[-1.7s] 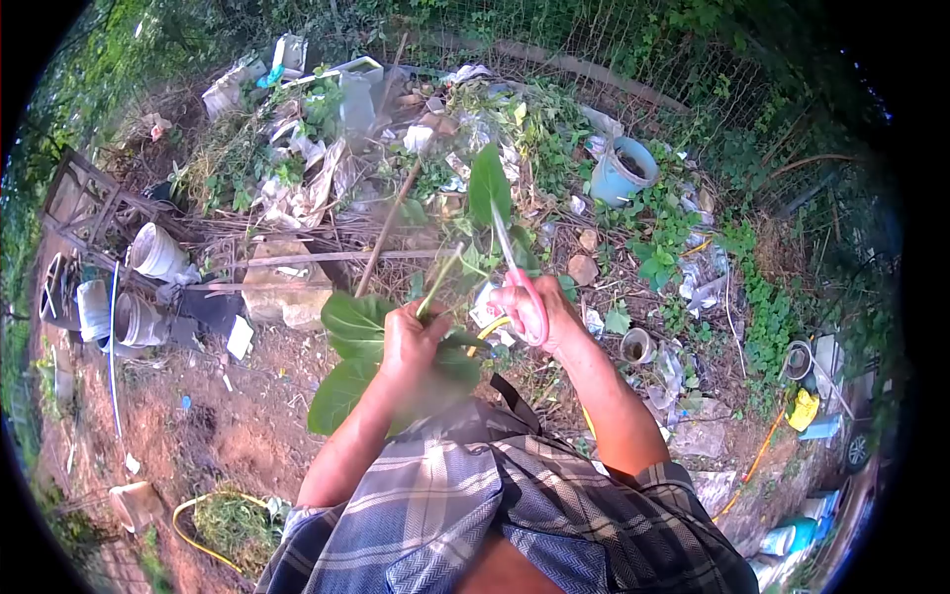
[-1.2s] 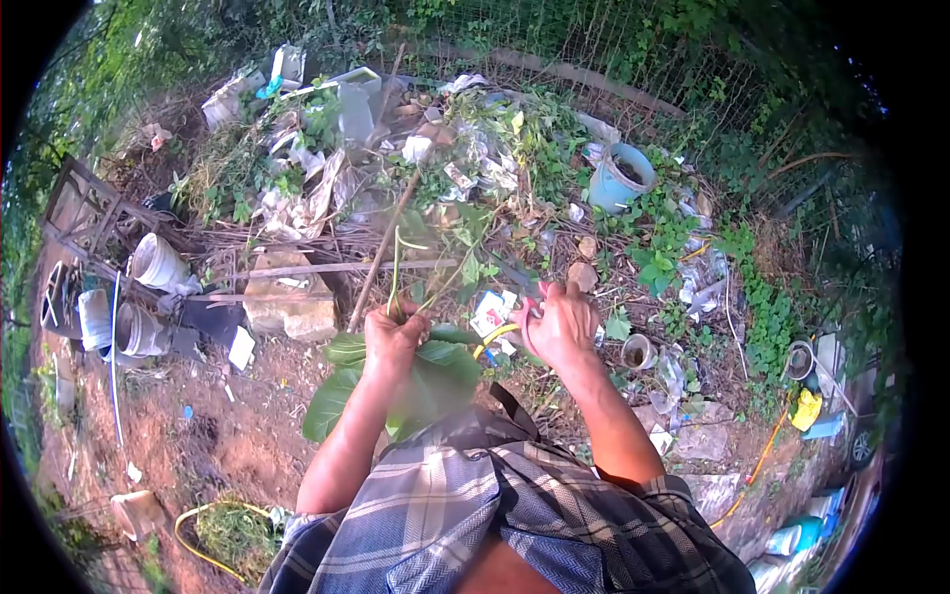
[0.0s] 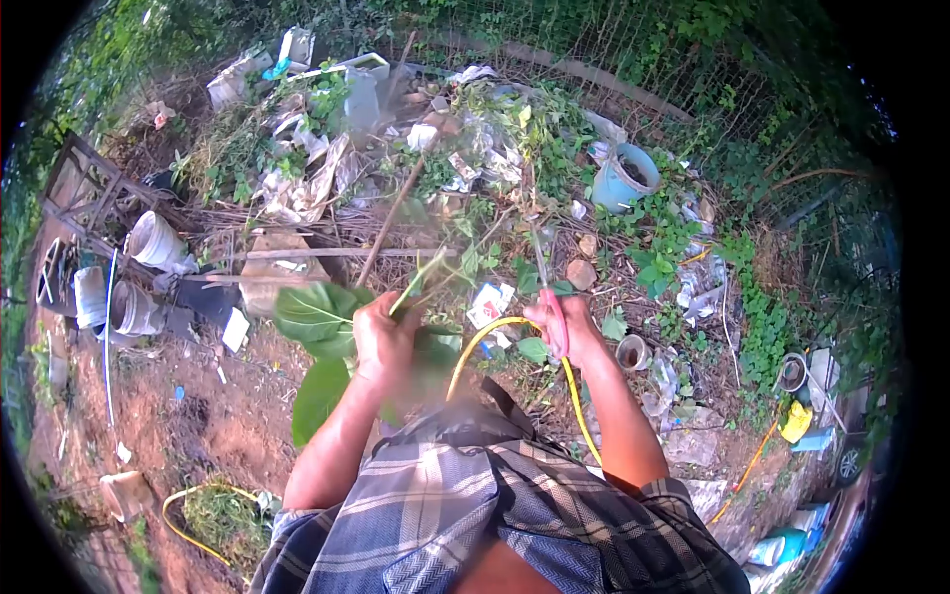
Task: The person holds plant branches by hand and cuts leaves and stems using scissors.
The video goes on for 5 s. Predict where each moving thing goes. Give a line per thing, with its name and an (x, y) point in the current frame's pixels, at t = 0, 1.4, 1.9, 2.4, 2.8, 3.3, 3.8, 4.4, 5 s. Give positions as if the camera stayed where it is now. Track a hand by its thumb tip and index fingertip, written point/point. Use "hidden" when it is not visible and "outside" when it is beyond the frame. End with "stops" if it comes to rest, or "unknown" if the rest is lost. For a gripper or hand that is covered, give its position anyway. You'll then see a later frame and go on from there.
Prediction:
pink-handled scissors: (548, 294) (518, 312) (528, 298) (535, 242) (616, 162) (594, 162) (609, 198) (524, 292) (510, 284)
leafy green branches: (368, 334) (399, 338) (407, 330) (435, 343) (467, 326) (514, 328) (444, 299) (428, 291) (435, 310)
left hand: (417, 311)/(414, 306) (443, 305)/(440, 303) (439, 282)/(435, 286) (471, 312)/(470, 314) (440, 319)/(456, 302) (487, 345)/(493, 325) (426, 294)/(429, 290) (423, 296)/(426, 287) (433, 309)/(434, 299)
right hand: (526, 310)/(535, 320) (498, 330)/(516, 345) (503, 314)/(510, 328) (499, 262)/(511, 260) (579, 170)/(591, 163) (580, 154)/(578, 159) (572, 207)/(584, 210) (515, 311)/(535, 316) (499, 302)/(527, 316)

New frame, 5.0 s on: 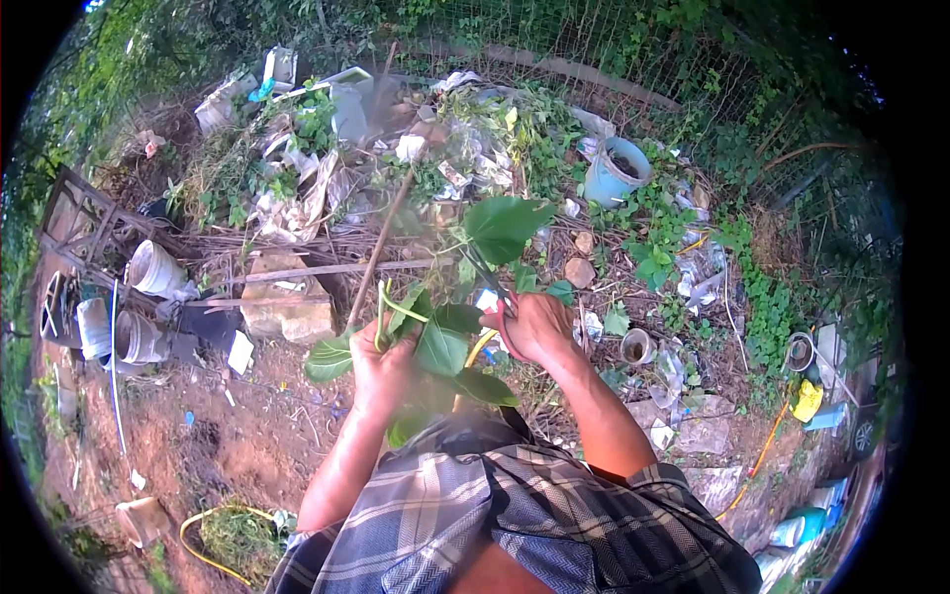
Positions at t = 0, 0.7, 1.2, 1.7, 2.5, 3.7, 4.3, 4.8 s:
pink-handled scissors: (499, 294) (487, 285) (481, 275) (458, 313) (505, 302) (565, 281) (531, 307) (535, 278)
leafy green branches: (423, 327) (420, 337) (372, 356) (373, 356) (398, 353) (397, 350) (435, 357) (452, 361)
left hand: (421, 326)/(421, 316) (393, 324)/(401, 310) (332, 327)/(329, 308) (321, 331)/(324, 322) (368, 320)/(367, 307) (411, 343)/(413, 338) (412, 334)/(412, 316) (432, 338)/(439, 317)
right hand: (489, 312)/(519, 324) (477, 307)/(504, 299) (475, 285)/(492, 294) (449, 316)/(470, 291) (493, 290)/(490, 284) (539, 285)/(547, 301) (520, 314)/(520, 329) (513, 295)/(545, 309)

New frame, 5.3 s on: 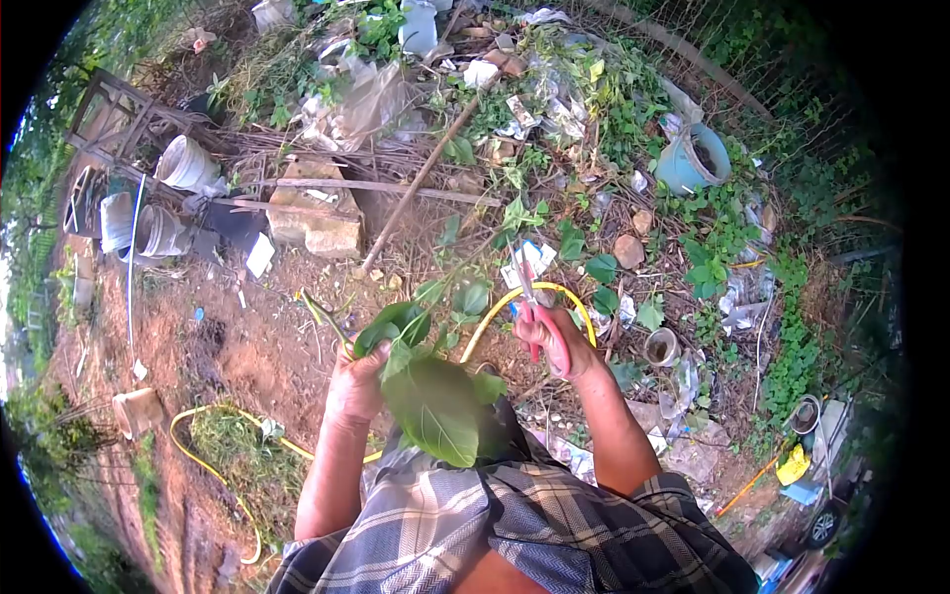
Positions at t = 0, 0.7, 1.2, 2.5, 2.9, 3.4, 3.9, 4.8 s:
pink-handled scissors: (533, 304) (374, 298) (397, 304) (474, 305) (457, 319) (468, 308) (449, 352) (481, 358)
leafy green branches: (419, 371) (288, 364) (289, 378) (382, 358) (376, 356) (364, 344) (389, 352) (419, 346)
left hand: (388, 343)/(390, 325) (271, 345)/(283, 332) (278, 354)/(283, 352) (368, 321)/(377, 293) (360, 315)/(369, 296) (343, 312)/(349, 285) (390, 327)/(396, 309) (436, 326)/(439, 303)
right hand: (515, 328)/(522, 336) (350, 323)/(389, 334) (374, 333)/(415, 337) (449, 331)/(475, 338) (434, 350)/(465, 347) (444, 334)/(459, 338) (415, 380)/(444, 362) (459, 375)/(478, 362)

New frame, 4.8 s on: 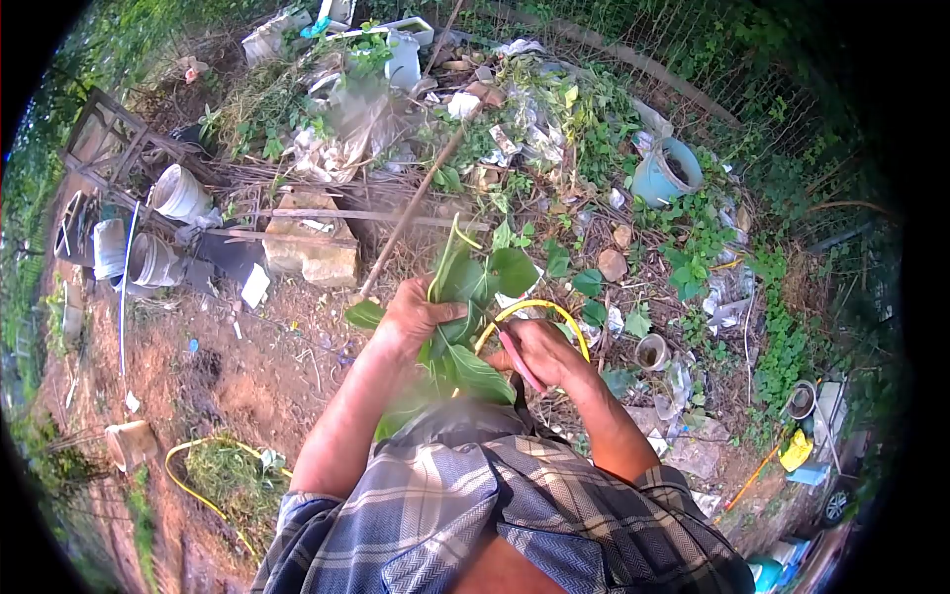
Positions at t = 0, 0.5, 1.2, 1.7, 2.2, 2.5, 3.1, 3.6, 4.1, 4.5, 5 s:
pink-handled scissors: (505, 339) (573, 282) (535, 285) (560, 298) (618, 274) (590, 291) (573, 286) (586, 289) (547, 292) (547, 306) (556, 294)
leafy green branches: (454, 327) (454, 326) (457, 314) (458, 329) (490, 322) (464, 297) (464, 317) (465, 300) (434, 313) (440, 299) (445, 299)
left hand: (469, 307)/(470, 288) (463, 294)/(462, 291) (499, 305)/(487, 247) (466, 329)/(468, 309) (478, 323)/(472, 330) (455, 308)/(442, 315) (479, 326)/(464, 325) (469, 306)/(454, 317) (472, 338)/(457, 327) (459, 306)/(451, 299) (442, 308)/(444, 286)
right hand: (489, 354)/(501, 345) (549, 283)/(554, 305) (509, 305)/(531, 309) (535, 308)/(542, 325) (596, 270)/(594, 285) (573, 300)/(582, 317) (551, 294)/(550, 302) (564, 303)/(583, 322) (522, 302)/(546, 326) (525, 325)/(539, 327) (532, 302)/(537, 319)

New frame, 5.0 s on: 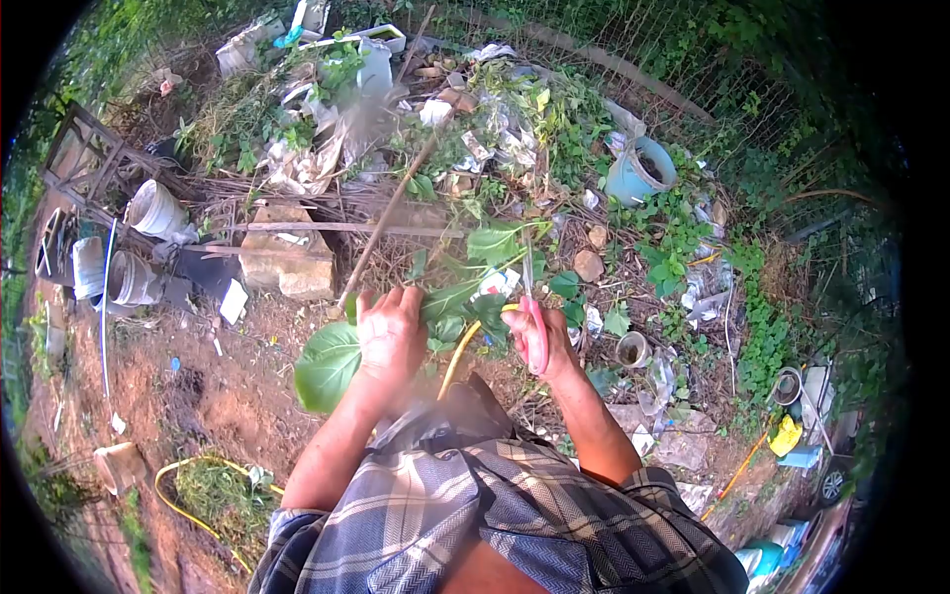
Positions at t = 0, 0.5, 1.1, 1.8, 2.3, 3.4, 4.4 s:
pink-handled scissors: (531, 301) (567, 288) (500, 316) (494, 343) (492, 324) (511, 301) (467, 303)
leafy green branches: (420, 312) (432, 308) (420, 314) (414, 311) (427, 320) (407, 341) (437, 316)
left hand: (418, 321)/(418, 299) (425, 313)/(422, 304) (416, 328)/(426, 310) (418, 304)/(413, 301) (426, 324)/(427, 307) (407, 306)/(408, 299) (455, 326)/(448, 296)
right hand: (508, 311)/(514, 327) (539, 294)/(548, 298) (479, 335)/(498, 344) (471, 369)/(498, 369) (469, 345)/(476, 337) (486, 324)/(498, 333) (448, 316)/(450, 317)

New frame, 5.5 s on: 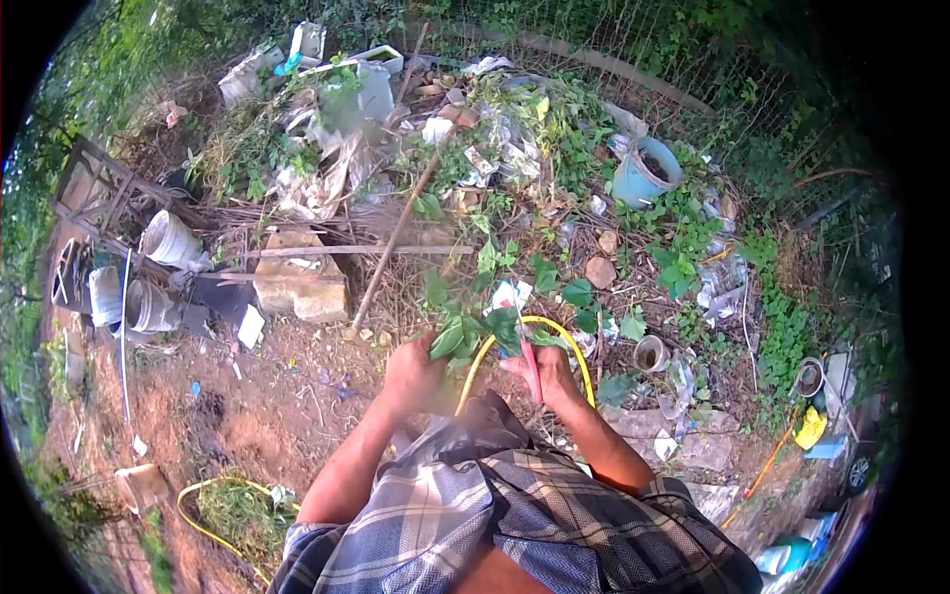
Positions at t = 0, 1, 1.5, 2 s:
pink-handled scissors: (527, 345) (528, 389) (523, 386) (520, 376)
leafy green branches: (463, 333) (489, 341) stops
left hand: (445, 358)/(442, 343) (488, 357)/(490, 334) (477, 345)/(480, 331) (486, 352)/(484, 343)
right hand: (505, 364)/(517, 365) (517, 404)/(522, 384) (509, 388)/(519, 378) (507, 369)/(515, 382)

